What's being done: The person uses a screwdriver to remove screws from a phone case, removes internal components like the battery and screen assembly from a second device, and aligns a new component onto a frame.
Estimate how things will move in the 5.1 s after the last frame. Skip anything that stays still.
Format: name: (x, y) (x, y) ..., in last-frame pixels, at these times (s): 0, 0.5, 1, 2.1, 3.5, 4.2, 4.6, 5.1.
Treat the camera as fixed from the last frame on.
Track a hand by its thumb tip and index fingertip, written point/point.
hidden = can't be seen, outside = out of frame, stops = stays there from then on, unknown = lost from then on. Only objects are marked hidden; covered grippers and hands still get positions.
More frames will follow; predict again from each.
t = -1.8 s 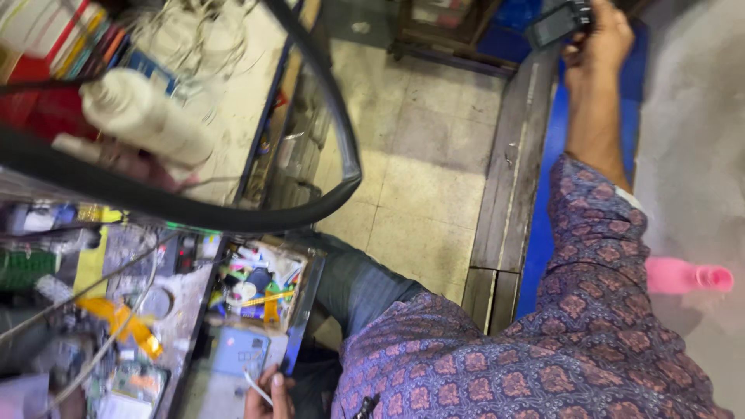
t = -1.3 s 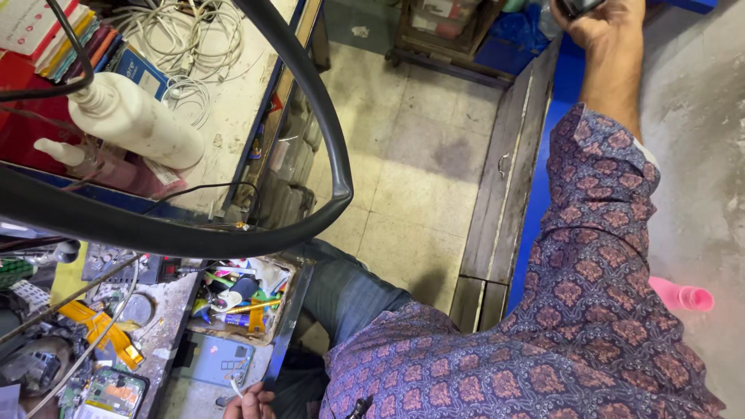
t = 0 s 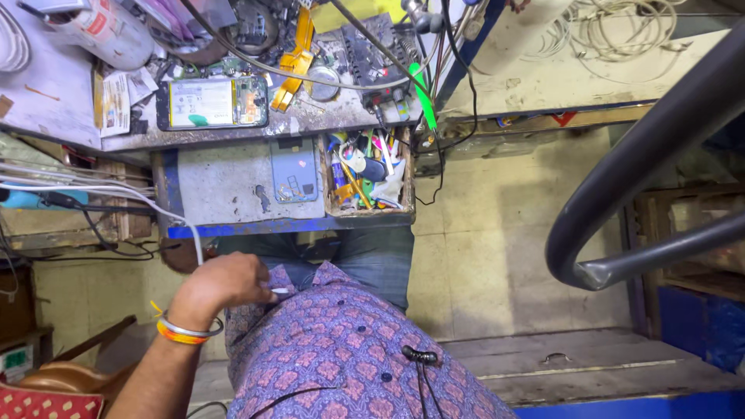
white charging cable: (190, 226) (147, 245) (142, 243) (130, 225) stops
opened smartphone with exposed circuit board: (213, 102) (213, 102) (213, 102) (213, 102) (210, 114) (255, 199) (257, 222) (253, 200)
white Vivo battery with yellow edges: (200, 102) (200, 102) (200, 102) (200, 102) (193, 114) (240, 208) (248, 232) (247, 209)
left hand: (281, 299)/(273, 288) (254, 278)/(231, 271) (249, 249)/(231, 236) outside (174, 140)/(143, 91) (240, 212)/(211, 164) (180, 195)/(224, 185) (182, 176)/(239, 165)

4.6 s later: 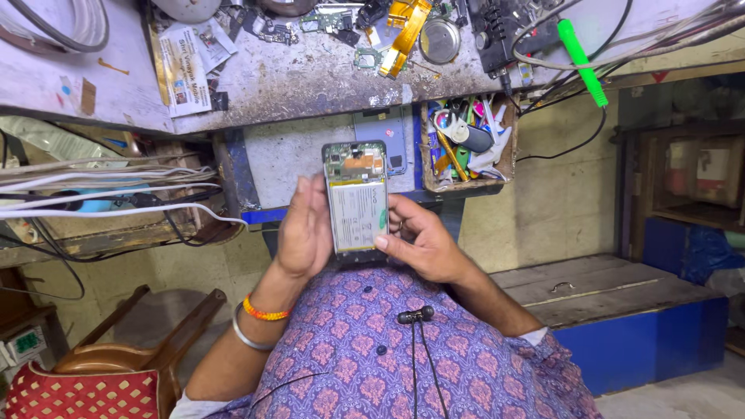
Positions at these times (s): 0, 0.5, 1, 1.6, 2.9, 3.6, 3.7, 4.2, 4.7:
opened smartphone with exposed circuit board: (357, 201) (350, 175) (324, 153) (292, 213) (361, 216) (363, 222) (363, 221) (364, 222) (345, 202)
white Vivo battery with yellow edges: (359, 215) (354, 189) (330, 167) (299, 226) (365, 232) (368, 236) (367, 235) (367, 236) (354, 215)
left hand: (314, 181)/(348, 164) (303, 154)/(370, 140) (263, 141)/(331, 109) (220, 216)/(295, 175) (320, 208)/(367, 183) (321, 209)/(368, 188) (321, 209)/(369, 188) (327, 210)/(379, 199) (309, 213)/(354, 172)
right hand: (380, 238)/(371, 198) (404, 203)/(393, 187) (371, 224)/(356, 212) (384, 134)/(388, 128) (371, 206)/(372, 196) (373, 211)/(364, 200) (373, 211)/(364, 200) (378, 202)/(372, 194) (372, 212)/(380, 198)

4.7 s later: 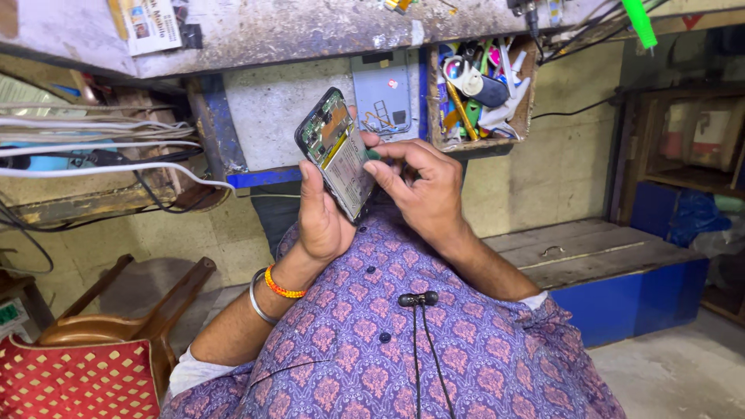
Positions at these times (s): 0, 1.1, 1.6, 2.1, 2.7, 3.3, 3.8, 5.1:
opened smartphone with exposed circuit board: (339, 157) (313, 156) (294, 172) (285, 184) (336, 139) (381, 171) (405, 117) (398, 146)
white Vivo battery with yellow edges: (348, 172) (368, 170) (385, 104) (278, 4) (358, 54) stops
left hand: (298, 165)/(349, 119) (269, 156)/(324, 116) (238, 171)/(308, 134) (225, 180)/(283, 143) (281, 148)/(332, 104) (333, 165)/(333, 143) (368, 121)/(360, 85) (366, 149)/(365, 120)
right hand: (370, 166)/(379, 150) (411, 164)/(407, 165) (432, 90)/(426, 92) outside (389, 183)/(389, 155) (463, 188)/(458, 156) (444, 226)/(475, 192) (439, 188)/(476, 153)

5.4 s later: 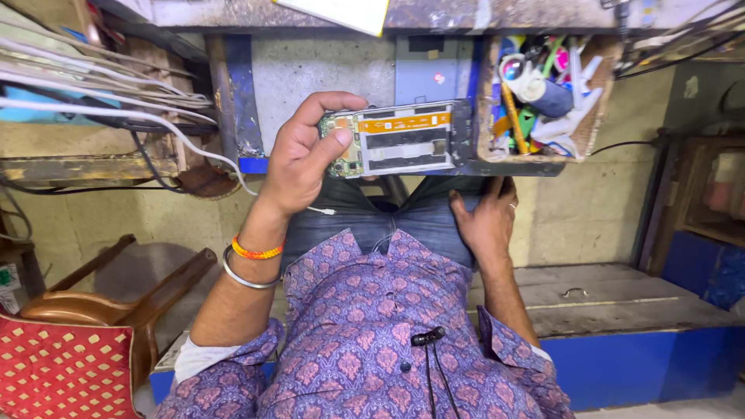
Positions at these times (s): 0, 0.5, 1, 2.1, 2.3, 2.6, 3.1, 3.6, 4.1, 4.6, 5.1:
opened smartphone with exposed circuit board: (396, 140) (417, 141) (415, 141) (418, 122) (419, 116) (418, 116) (450, 122) outside outside outside outside
white and navy folding magnifier: (539, 90) (539, 90) (539, 90) (539, 90) (539, 90) (562, 89) (690, 130) (593, 124) (519, 64) (501, 100) (499, 113)
left hand: (347, 131)/(360, 104) (349, 128)/(377, 109) (366, 155)/(374, 103) (368, 144)/(388, 133) (368, 137)/(385, 126) (366, 136)/(384, 122) (395, 131)/(420, 121) outside (489, 3)/outside (488, 11)/outside (482, 14)/outside
right hand: (451, 194)/(502, 167) (480, 204)/(488, 191) (441, 178)/(485, 103) (472, 159)/(511, 104) (557, 108)/(597, 80) (547, 105)/(578, 70) (708, 147)/(694, 122) (569, 119)/(625, 96) (515, 51)/outside (491, 73)/(559, 13) (484, 82)/(555, 27)

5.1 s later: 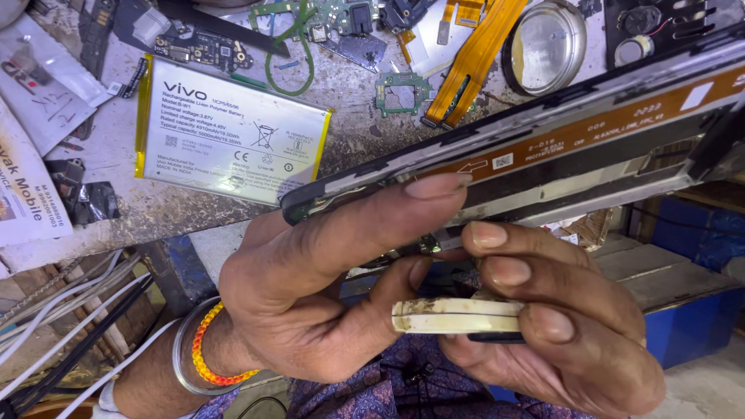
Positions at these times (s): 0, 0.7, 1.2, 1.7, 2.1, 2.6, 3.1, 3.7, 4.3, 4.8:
opened smartphone with exposed circuit board: (536, 151) (535, 160) (542, 162) (388, 111) (365, 280) (328, 242) (286, 215) (293, 211) stops
white and navy folding magnifier: (466, 319) (458, 325) (466, 326) (654, 365) (569, 278) (496, 204) stops
left hand: (412, 256)/(426, 198) (410, 264)/(415, 205) (410, 261)/(425, 208) (350, 343)/(303, 284) (342, 397)/(328, 336) (300, 362)/(281, 315) (242, 324)/(194, 272) (246, 346)/(189, 330) outside outside
right hand: (435, 329)/(526, 304) (434, 330)/(519, 311) (438, 330)/(523, 312) outside (597, 311)/(692, 297) (562, 404)/(574, 291) (477, 302)/(468, 290) (458, 299)/(452, 285) (467, 276)/(461, 265) (472, 270)/(466, 258)

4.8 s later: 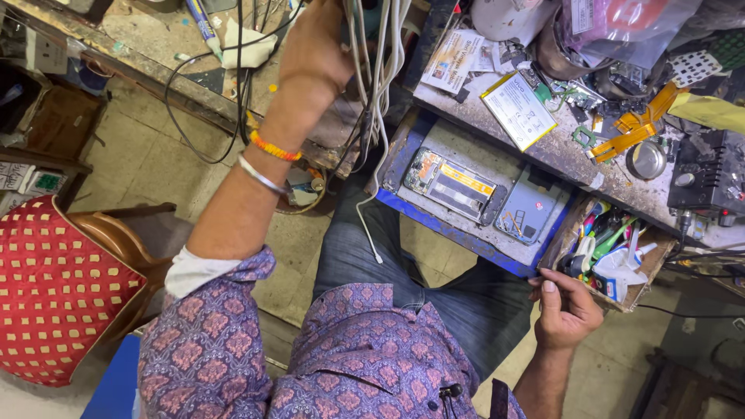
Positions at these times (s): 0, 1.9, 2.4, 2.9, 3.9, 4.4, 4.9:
opened smartphone with exposed circuit board: (454, 187) (454, 187) (454, 187) (454, 187) (454, 187) (434, 182) (436, 183)
left hand: (363, 43)/(345, 11) outside outside (266, 119)/(253, 98) (481, 222)/(519, 194) (476, 216)/(502, 171) (479, 216)/(499, 171)
right hand: (549, 279)/(549, 270) (688, 357)/(635, 302) (577, 323)/(558, 281) (554, 297)/(552, 276) (559, 308)/(551, 296) (666, 295)/(679, 290) (663, 263)/(666, 254)

